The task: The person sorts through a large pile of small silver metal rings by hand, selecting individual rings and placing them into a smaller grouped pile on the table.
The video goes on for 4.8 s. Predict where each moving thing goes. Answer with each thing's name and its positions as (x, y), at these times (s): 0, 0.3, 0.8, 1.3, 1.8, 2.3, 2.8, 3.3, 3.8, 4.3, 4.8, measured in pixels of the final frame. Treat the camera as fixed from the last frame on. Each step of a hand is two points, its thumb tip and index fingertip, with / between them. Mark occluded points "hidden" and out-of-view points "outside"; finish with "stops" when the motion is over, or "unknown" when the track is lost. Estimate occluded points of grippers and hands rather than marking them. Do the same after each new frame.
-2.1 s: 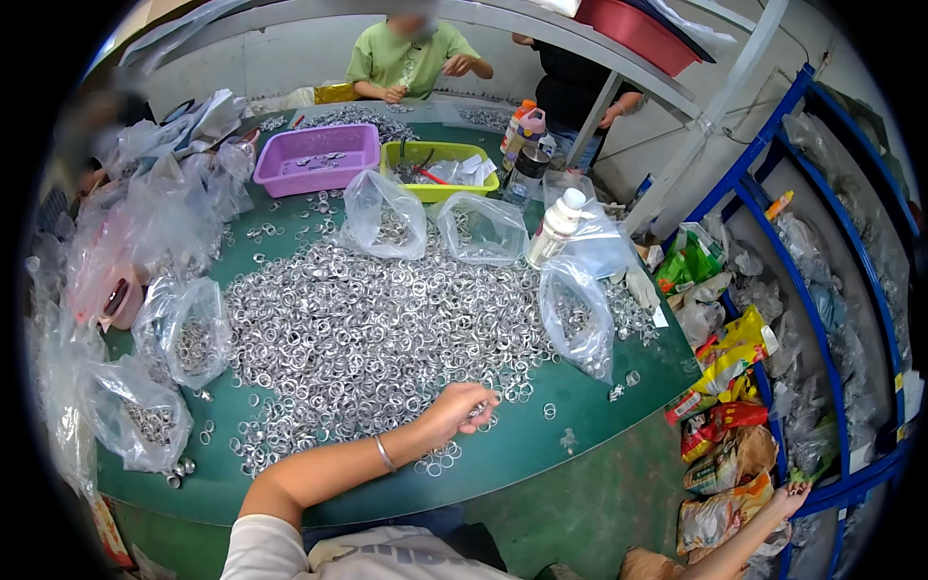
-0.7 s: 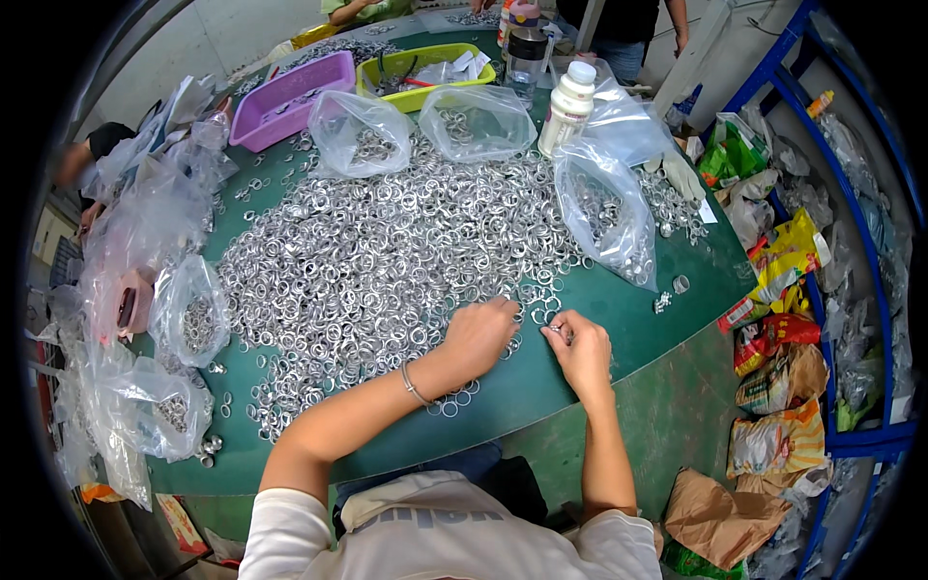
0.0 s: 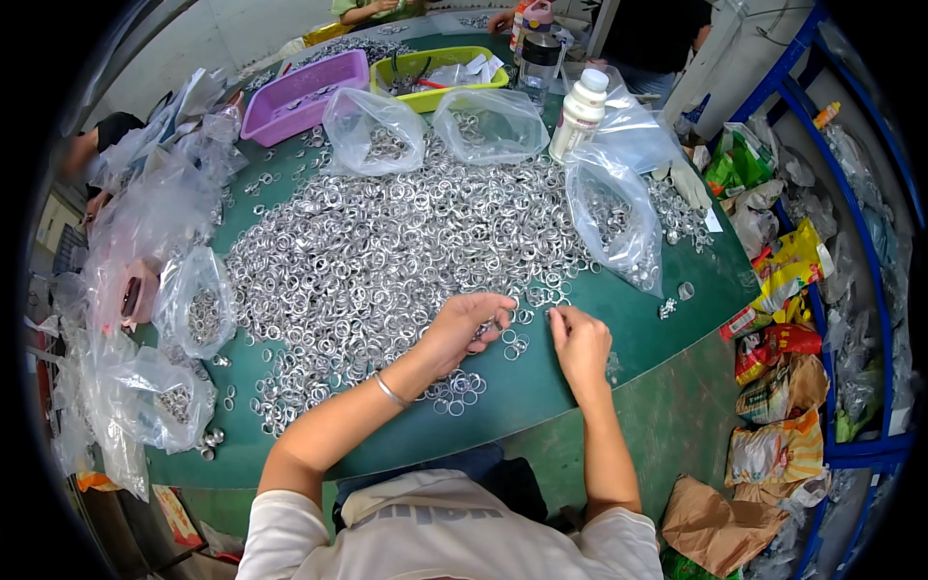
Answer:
bunch of silver metal rings: (483, 329) (480, 328) (476, 326) (471, 323) hidden hidden hidden hidden hidden (453, 309) hidden
small bunch of silver rings: (596, 323) (606, 319) (606, 306) (582, 307) (595, 313) (568, 297) (604, 303) (593, 308) (568, 318) (544, 297) (510, 317)
left hand: (496, 302)/(511, 309) (505, 311)/(506, 306) (510, 308)/(512, 303) (492, 302)/(508, 299) (498, 311)/(497, 300) (502, 307)/(496, 305) (490, 317)/(491, 304) (487, 333)/(482, 329) (486, 308)/(489, 285) (460, 282)/(471, 292) (486, 318)/(489, 307)
right hand: (552, 312)/(558, 311) (619, 291)/(608, 282) (587, 288)/(585, 300) (565, 299)/(571, 298) (603, 281)/(600, 292) (560, 295)/(564, 288) (580, 297)/(581, 298) (573, 301)/(578, 307) (561, 283)/(551, 284) (527, 296)/(530, 290) (510, 323)/(513, 312)

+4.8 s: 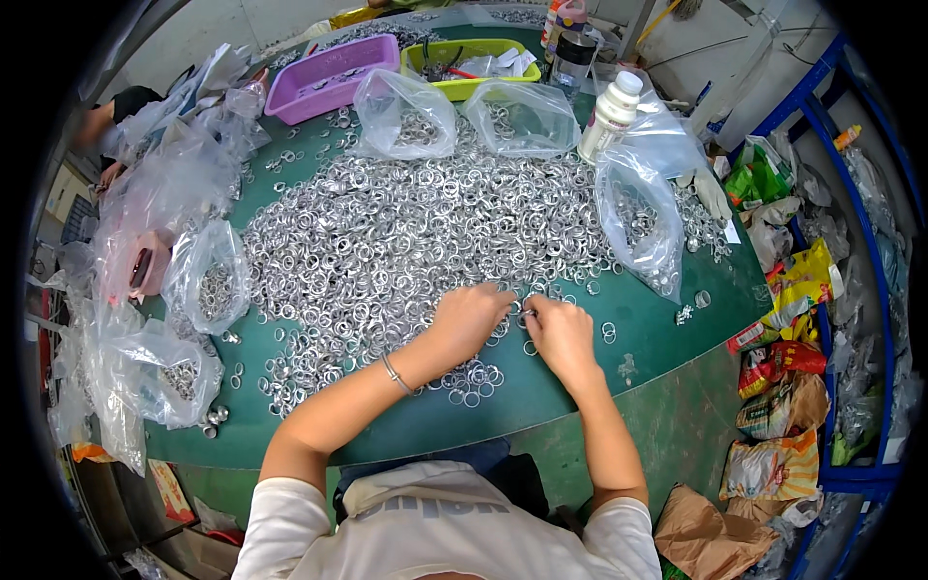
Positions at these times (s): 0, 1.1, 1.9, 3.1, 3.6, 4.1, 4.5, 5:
bunch of silver metal rings: hidden hidden hidden (449, 392) (444, 386) (412, 375) (416, 383) (434, 396)
few silver metal rings: hidden hidden hidden (538, 320) hidden hidden hidden (552, 332)
left hand: (506, 312)/(509, 301) (482, 309)/(504, 311) (493, 314)/(507, 319) (450, 354)/(475, 372) (448, 354)/(456, 365) (414, 335)/(424, 345) (423, 349)/(430, 360) (440, 361)/(452, 373)
right hand: (529, 317)/(533, 307) (458, 338)/(474, 332) (469, 338)/(484, 324) (536, 323)/(537, 317) (509, 327)/(512, 315) (489, 307)/(491, 308) (488, 332)/(495, 325) (559, 306)/(552, 299)

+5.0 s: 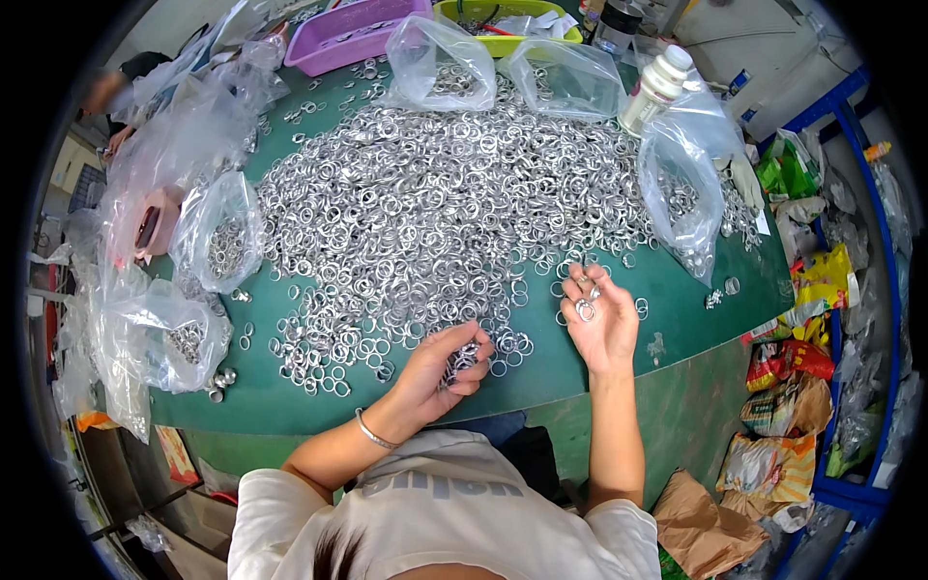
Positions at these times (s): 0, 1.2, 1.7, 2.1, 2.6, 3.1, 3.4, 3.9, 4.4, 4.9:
bunch of silver metal rings: (460, 362) (458, 363) (462, 365) (470, 399) (452, 377) (435, 355) (451, 375) (450, 389) (453, 389) (447, 385)
few silver metal rings: (587, 303) (527, 285) (560, 318) (489, 394) hidden hidden hidden hidden hidden hidden
few silver metal rings: hidden hidden hidden hidden hidden hidden hidden hidden (538, 310) (493, 327)
left hand: (468, 325)/(481, 339) (466, 330)/(485, 338) (473, 334)/(494, 344) (488, 344)/(504, 361) (465, 333)/(485, 335) (434, 311)/(450, 323) (449, 338)/(469, 348) (454, 344)/(478, 370) (454, 348)/(480, 369) (444, 339)/(467, 369)
right hand: (597, 277)/(589, 268) (512, 291)/(528, 289) (540, 290)/(544, 315) (468, 377)/(484, 384) (470, 374)/(468, 366) (493, 309)/(494, 303) (553, 306)/(549, 287) (511, 322)/(518, 317) (541, 301)/(539, 296) (498, 330)/(498, 325)

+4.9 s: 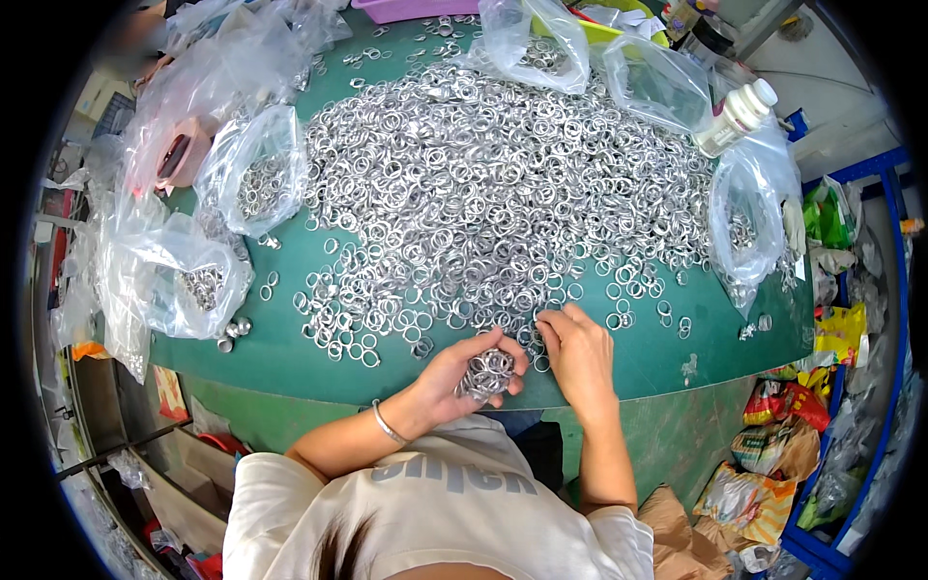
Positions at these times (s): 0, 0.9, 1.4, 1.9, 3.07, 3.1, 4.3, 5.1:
few silver metal rings: (541, 319) (609, 340) (618, 340) (596, 327) (548, 340) (548, 342) (541, 333) (534, 340)
left hand: (490, 323)/(511, 359) (499, 327)/(505, 356) (496, 326)/(502, 355) (494, 327)/(501, 353) (491, 328)/(497, 353) stops
right hand: (545, 323)/(545, 318) (589, 335)/(593, 328) (595, 318)/(604, 331) (606, 321)/(603, 338) (539, 341)/(548, 330) (541, 339)/(550, 329) (538, 335)/(544, 328) (530, 336)/(533, 328)

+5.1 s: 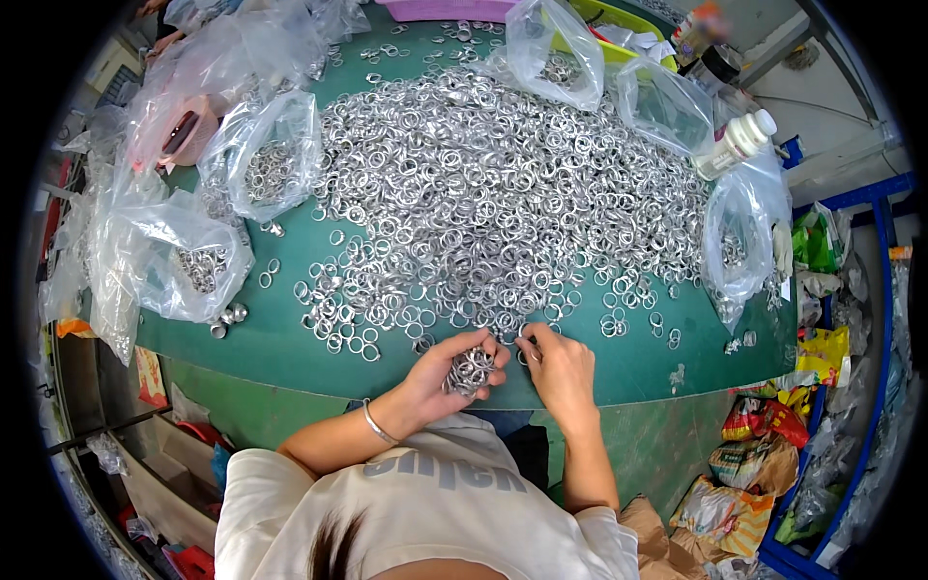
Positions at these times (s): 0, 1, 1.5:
few silver metal rings: (531, 344) (532, 319) (572, 333)
right hand: (527, 339)/(531, 332) (534, 323)/(533, 314) (558, 323)/(556, 319)

